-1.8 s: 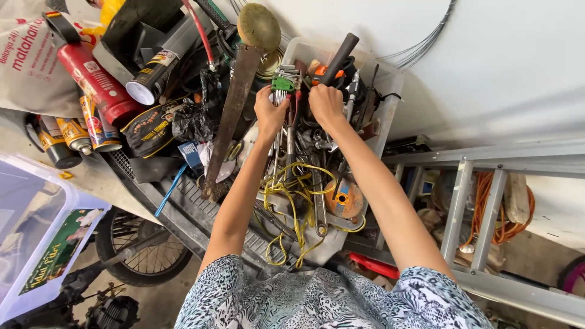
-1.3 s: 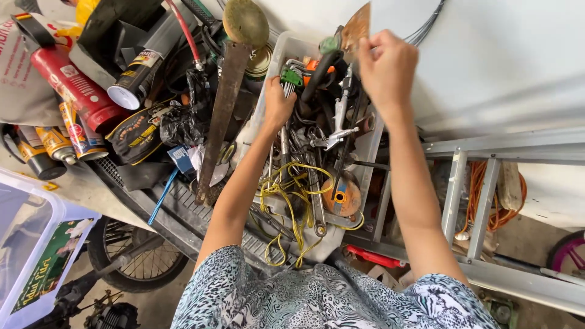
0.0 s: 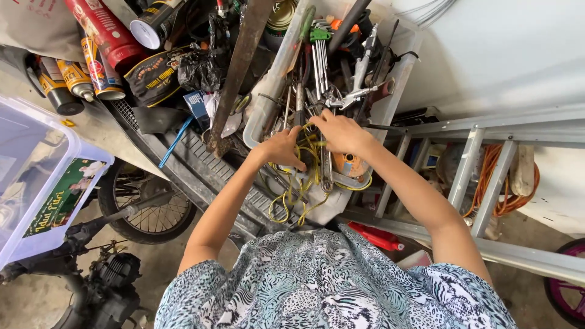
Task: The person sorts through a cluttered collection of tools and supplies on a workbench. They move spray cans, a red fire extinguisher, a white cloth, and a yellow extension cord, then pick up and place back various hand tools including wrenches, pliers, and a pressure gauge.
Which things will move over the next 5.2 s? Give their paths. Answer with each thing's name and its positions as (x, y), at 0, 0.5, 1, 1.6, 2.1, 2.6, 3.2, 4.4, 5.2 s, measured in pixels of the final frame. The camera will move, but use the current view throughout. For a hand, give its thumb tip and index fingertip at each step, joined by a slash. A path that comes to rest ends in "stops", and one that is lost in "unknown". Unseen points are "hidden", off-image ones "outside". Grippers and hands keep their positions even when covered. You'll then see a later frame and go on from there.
tangled yellow cord: (302, 169) (291, 146) (285, 134) (245, 114) (233, 130) (261, 157) (274, 160) (278, 159) (252, 145)
silver pressure gauge tool: (359, 78) (359, 78) (359, 78) (359, 78) (320, 68) (303, 34) (319, 30) (309, 33) (309, 33)
dark metal pliers: hidden (268, 105) (256, 101) (205, 85) (204, 103) (249, 137) (267, 147) (268, 146) (226, 113)
left hand: (309, 173)/(300, 127) (288, 125)/(279, 107) (279, 105)/(289, 115) (229, 80)/(242, 88) (220, 96)/(227, 99) (266, 138)/(245, 153) (278, 156)/(280, 157) (280, 150)/(275, 160) (247, 112)/(251, 132)
right hand: (332, 147)/(314, 123) (326, 114)/(322, 113) (359, 124)/(367, 129) (362, 110)/(364, 105) (323, 74)/(320, 66) (330, 49)/(322, 35) (320, 28)/(327, 30) (325, 97)/(331, 90) (340, 136)/(333, 140)

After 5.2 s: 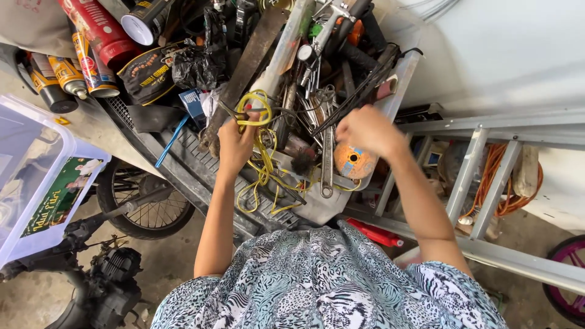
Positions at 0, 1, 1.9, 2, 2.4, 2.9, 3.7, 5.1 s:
tangled yellow cord: (260, 146) (266, 144) (239, 107) stops
large silver adjustable wrench: (327, 146) (327, 146) (327, 146) (327, 146) (327, 146) (315, 137) (315, 137) (313, 146)
brush with red collar and black bristles: (301, 157) (385, 31) (392, 42) stops
left hand: (255, 113)/(258, 133) (265, 115)/(259, 131) (325, 103)/(335, 90) (325, 104)/(327, 92) (309, 97)/(316, 95) (299, 108)/(310, 104) (296, 112)/(309, 107) (309, 110)/(304, 87)
right hand: (347, 138)/(340, 142) (381, 28)/(382, 34) (366, 110)/(349, 98) (372, 108)/(359, 98) (351, 91)/(341, 90) (326, 96)/(332, 83) (314, 99)/(320, 105) (322, 135)/(323, 135)

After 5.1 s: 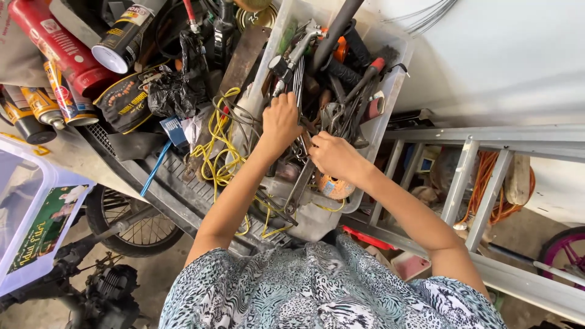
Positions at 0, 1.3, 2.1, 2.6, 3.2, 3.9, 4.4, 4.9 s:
large silver adjustable wrench: (303, 178) (320, 170) (313, 162) stops
left hand: (298, 127)/(290, 105) (302, 111)/(302, 107) (302, 101)/(294, 84) (323, 82)/(325, 84) (318, 106)/(321, 107) (289, 116)/(277, 106) (285, 84)/(277, 89) (291, 103)/(282, 112)
right hand: (313, 155)/(314, 154) (333, 125)/(337, 124) (321, 94)/(323, 85) (317, 71)/(325, 85) (312, 89)/(310, 82) (330, 105)/(322, 114) (308, 121)/(314, 113) (298, 121)/(303, 98)

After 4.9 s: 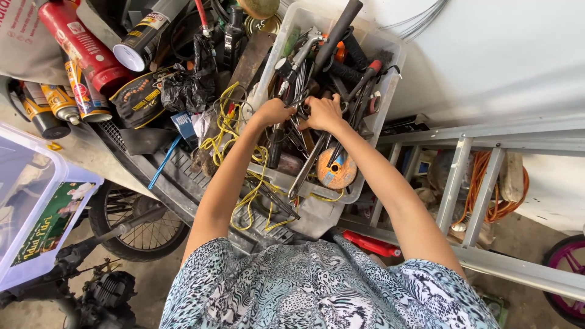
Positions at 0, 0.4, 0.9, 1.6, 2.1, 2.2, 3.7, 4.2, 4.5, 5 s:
tangled yellow cord: (225, 137) (225, 137) (225, 137) (225, 137) (245, 155) (247, 155) hidden (248, 149) (274, 152) (275, 185)
dark metal pliers: hidden hidden hidden hidden hidden hidden hidden (277, 185) (275, 185) (273, 223)
left hand: (295, 110)/(286, 120) (293, 116)/(289, 127) (303, 118)/(298, 128) (306, 131)/(294, 153) (256, 124)/(225, 119) (262, 127)/(225, 127) (247, 181)/(235, 148) (301, 184)/(301, 175) (284, 185)/(291, 191) (283, 222)/(292, 232)
right hand: (301, 127)/(306, 107) (312, 117)/(314, 115) (295, 128)/(294, 120) (296, 121)/(295, 118) (267, 103)/(277, 108) (260, 146)/(271, 115) unknown

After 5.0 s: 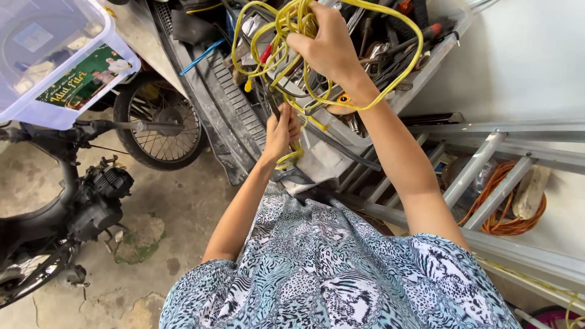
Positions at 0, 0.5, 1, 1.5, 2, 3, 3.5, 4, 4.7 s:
tangled yellow cord: (294, 37) (345, 46) (357, 7) outside outside outside outside outside outside
dark metal pliers: (277, 105) (323, 111) (288, 32) outside outside outside outside outside outside
left hand: (286, 106)/(291, 123) (328, 99)/(331, 116) (287, 42)/(290, 55) (222, 5)/(220, 6) outside outside outside outside outside
right hand: (293, 41)/(299, 38) (342, 43)/(349, 39) outside outside outside outside outside outside outside

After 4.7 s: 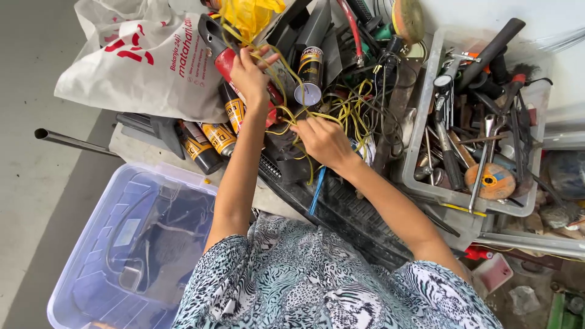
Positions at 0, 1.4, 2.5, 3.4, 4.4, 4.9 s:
tangled yellow cord: (334, 111) (323, 121) (337, 115) (343, 112) (330, 127) (358, 113)
dark metal pliers: (236, 46) (295, 85) (261, 62) (255, 67) (300, 83) (274, 63)
left hand: (246, 50)/(257, 51) (297, 67)/(302, 70) (275, 66)/(281, 74) (269, 72)/(276, 71) (304, 78)/(311, 81) (272, 82)/(268, 77)
right hand: (293, 127)/(300, 129) (325, 97)/(325, 95) (318, 129)/(316, 127) (317, 127)/(323, 111) (316, 76)/(316, 70) (451, 26)/(437, 39)

